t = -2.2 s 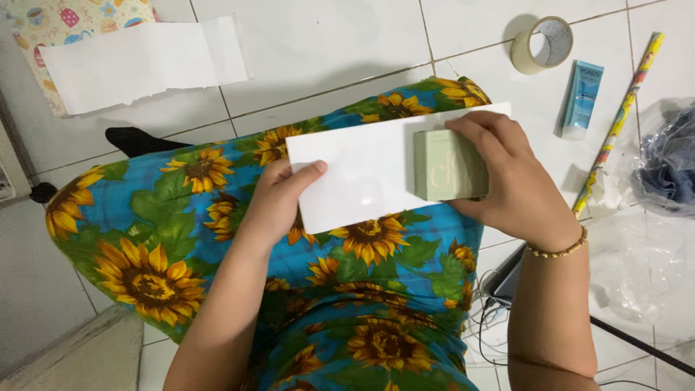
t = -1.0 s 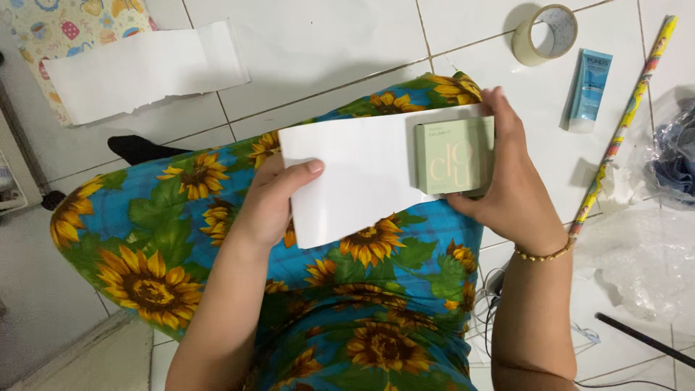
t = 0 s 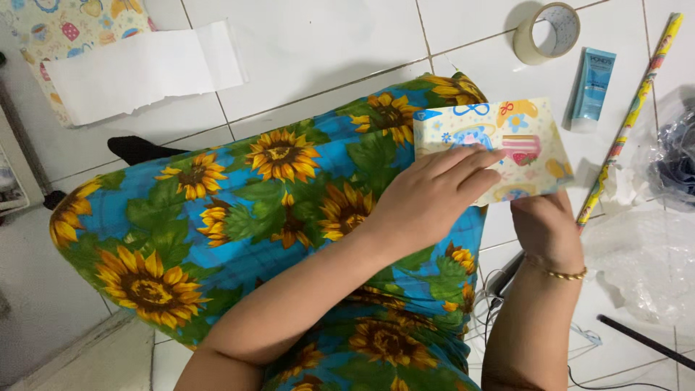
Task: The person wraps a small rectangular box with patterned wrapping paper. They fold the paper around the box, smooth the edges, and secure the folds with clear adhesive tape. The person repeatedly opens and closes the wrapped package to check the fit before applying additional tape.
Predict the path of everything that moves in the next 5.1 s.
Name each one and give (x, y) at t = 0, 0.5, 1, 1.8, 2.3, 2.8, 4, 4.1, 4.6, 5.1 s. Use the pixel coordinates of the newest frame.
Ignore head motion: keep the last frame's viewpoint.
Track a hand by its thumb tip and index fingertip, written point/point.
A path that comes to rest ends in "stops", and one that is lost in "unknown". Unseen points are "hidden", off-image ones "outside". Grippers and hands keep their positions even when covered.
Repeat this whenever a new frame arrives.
small pale green box: hidden hidden hidden hidden (408, 169) (406, 135) (499, 119) (508, 111) (457, 175) (440, 178)
patterned wrapping paper strip: (495, 147) (491, 152) (481, 153) (485, 154) (423, 196) (403, 201) (406, 219) (410, 217) (421, 162) (452, 127)
left hand: (475, 194)/(493, 174) (442, 171)/(440, 145) (443, 164)/(417, 129) (426, 158)/(413, 124) (382, 197)/(380, 144) (322, 168)/(334, 117) (376, 201)/(387, 178) (378, 211)/(385, 188) (388, 177)/(402, 161) (390, 181)/(404, 165)
right hand: (522, 191)/(517, 143) (524, 158)/(516, 144) (514, 156)/(507, 144) (502, 172)/(502, 162) (488, 189)/(473, 185) (441, 195)/(467, 160) (509, 145)/(527, 118) (522, 139)/(539, 112) (477, 187)/(486, 155) (461, 183)/(468, 155)

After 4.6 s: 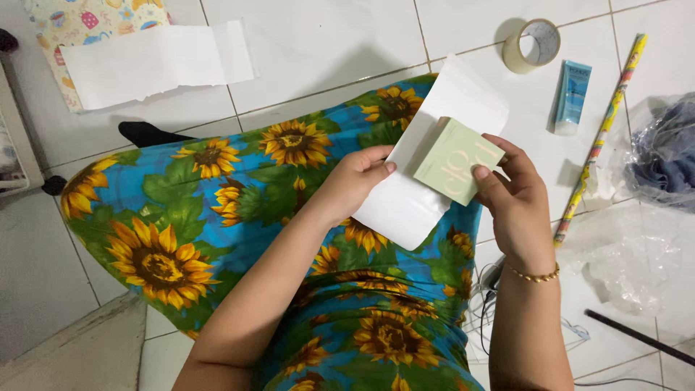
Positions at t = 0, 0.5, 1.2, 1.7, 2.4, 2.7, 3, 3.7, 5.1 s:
small pale green box: (458, 161) (442, 164) (442, 167) (439, 165) hidden hidden hidden hidden hidden
patterned wrapping paper strip: (424, 152) (452, 119) (451, 120) (466, 117) (419, 168) (420, 165) (419, 164) (429, 165) (420, 168)
left hand: (394, 166)/(406, 153) (396, 169)/(408, 157) (418, 173)/(418, 161) (411, 170)/(412, 160) (394, 147)/(407, 146) (408, 184)/(408, 141) (412, 186)/(388, 122) (405, 163)/(390, 166) (401, 169)/(369, 182)
right hand: (478, 170)/(484, 141) (462, 167)/(468, 142) (463, 171)/(480, 151) (528, 114)/(521, 106) (440, 206)/(432, 194) (436, 195)/(439, 188) (431, 195)/(433, 171) (450, 204)/(455, 202) (414, 208)/(446, 103)

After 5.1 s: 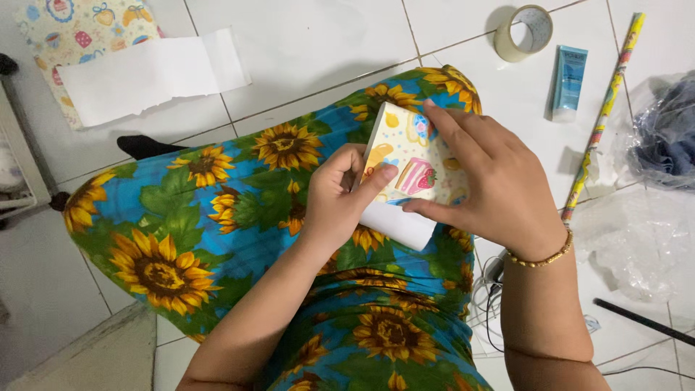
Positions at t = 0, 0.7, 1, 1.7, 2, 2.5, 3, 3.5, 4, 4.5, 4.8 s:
patterned wrapping paper strip: (410, 168) (484, 188) (424, 188) (409, 160) (410, 157) (424, 164) (509, 80) (401, 100) stops
roll of clear tape: (523, 34) (523, 34) (523, 34) (523, 34) (523, 34) (523, 34) (523, 34) (523, 34) (490, 48) (464, 71) (388, 94)
left hand: (390, 170)/(360, 185) (371, 178)/(379, 159) (377, 167)/(359, 181) (397, 173)/(386, 145) (393, 175)/(383, 143) (401, 196)/(369, 115) (423, 160)/(409, 111) (473, 7)/(469, 6) (493, 27)/outside (463, 66)/(454, 34) (394, 132)/(369, 113)
right hand: (404, 209)/(429, 102) (425, 237)/(510, 145) (416, 205)/(438, 136) (420, 182)/(411, 132) (418, 180)/(411, 134) (412, 186)/(435, 106) (426, 191)/(452, 93) (516, 25)/outside (496, 40)/outside (459, 71)/outside (392, 133)/(440, 71)

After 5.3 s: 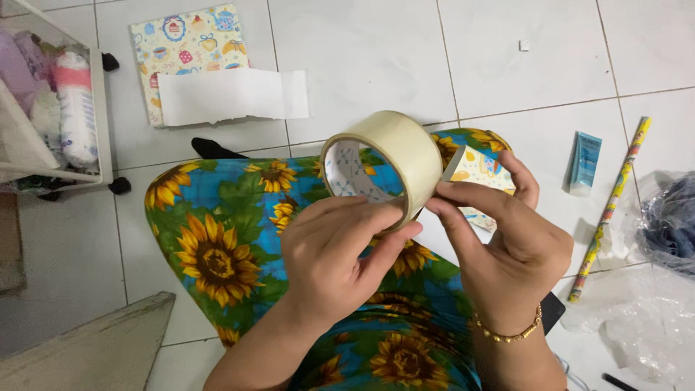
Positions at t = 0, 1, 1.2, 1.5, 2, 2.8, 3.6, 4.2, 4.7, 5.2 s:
roll of clear tape: (381, 174) (382, 183) (378, 184) (381, 182) (373, 181) (379, 170) (361, 159) (393, 144) (465, 104) (497, 102)
left hand: (419, 226)/(396, 214) (417, 243)/(394, 239) (411, 242)/(392, 238) (407, 239)/(390, 236) (406, 235)/(386, 230) (403, 200)/(378, 177) (385, 177)/(362, 159) (409, 150)/(401, 96) (496, 88)/(497, 60) (534, 78)/(551, 58)
right hand: (431, 198)/(449, 193) (439, 211)/(455, 209) (432, 205)/(450, 197) (445, 208)/(456, 204) (439, 191)/(439, 195) (412, 178)/(426, 151) (406, 170)/(406, 164) (432, 125)/(431, 120) (521, 57)/(525, 47) (565, 56)/(571, 48)

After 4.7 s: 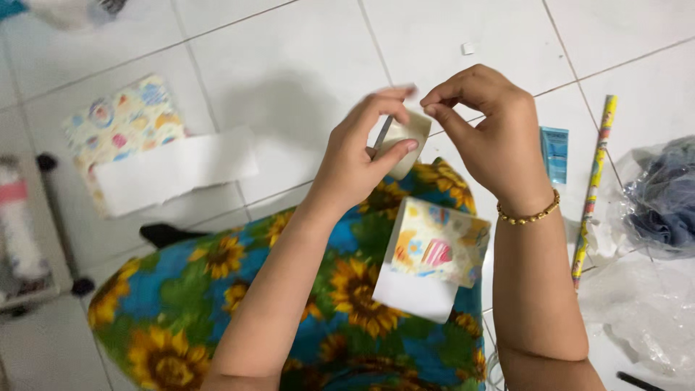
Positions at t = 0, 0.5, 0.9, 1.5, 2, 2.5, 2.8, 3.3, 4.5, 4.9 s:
roll of clear tape: (402, 141) (459, 99) (444, 98) (429, 86) (394, 130) (305, 208) (327, 202) (338, 205) (271, 259) (285, 258)
left hand: (414, 142)/(406, 119) (465, 102)/(477, 80) (450, 95)/(454, 70) (435, 84)/(415, 40) (404, 134)/(328, 73) (273, 180)/(252, 132) (278, 181)/(289, 164) (287, 193)/(306, 182) (287, 239)/(178, 240) (282, 229)/(202, 199)
right hand: (431, 108)/(432, 99) (490, 75)/(494, 66) (457, 150)/(459, 142) (479, 145)/(480, 135) (416, 199)/(409, 190) (353, 250)/(331, 254) (356, 250)/(334, 253) (374, 250)/(353, 257) (314, 238)/(299, 240) (315, 236)/(303, 240)

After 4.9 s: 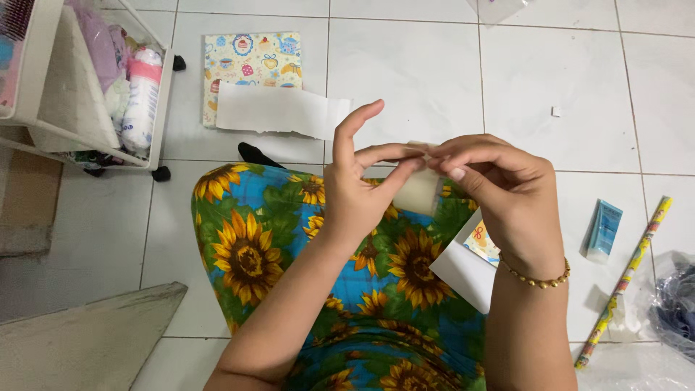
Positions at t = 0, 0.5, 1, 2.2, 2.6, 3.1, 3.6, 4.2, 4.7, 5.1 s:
roll of clear tape: (416, 180) (424, 163) (436, 180) (446, 194) (443, 196) (443, 197) (418, 176) (411, 177) (412, 178) (417, 184)
left hand: (415, 161)/(377, 107) (452, 185)/(405, 120) (458, 212)/(430, 140) (471, 227)/(466, 173) (468, 225)/(465, 171) (467, 221)/(464, 165) (441, 200)/(427, 135) (433, 202)/(428, 136) (427, 195)/(431, 138) (435, 198)/(436, 143)
right hand: (452, 169)/(448, 165) (473, 155)/(467, 148) (511, 144)/(499, 143) (527, 147)/(514, 142) (519, 143)/(507, 137) (509, 138)/(500, 135) (474, 174)/(476, 162) (430, 170)/(432, 161) (427, 172)/(427, 163) (436, 166)/(438, 161)

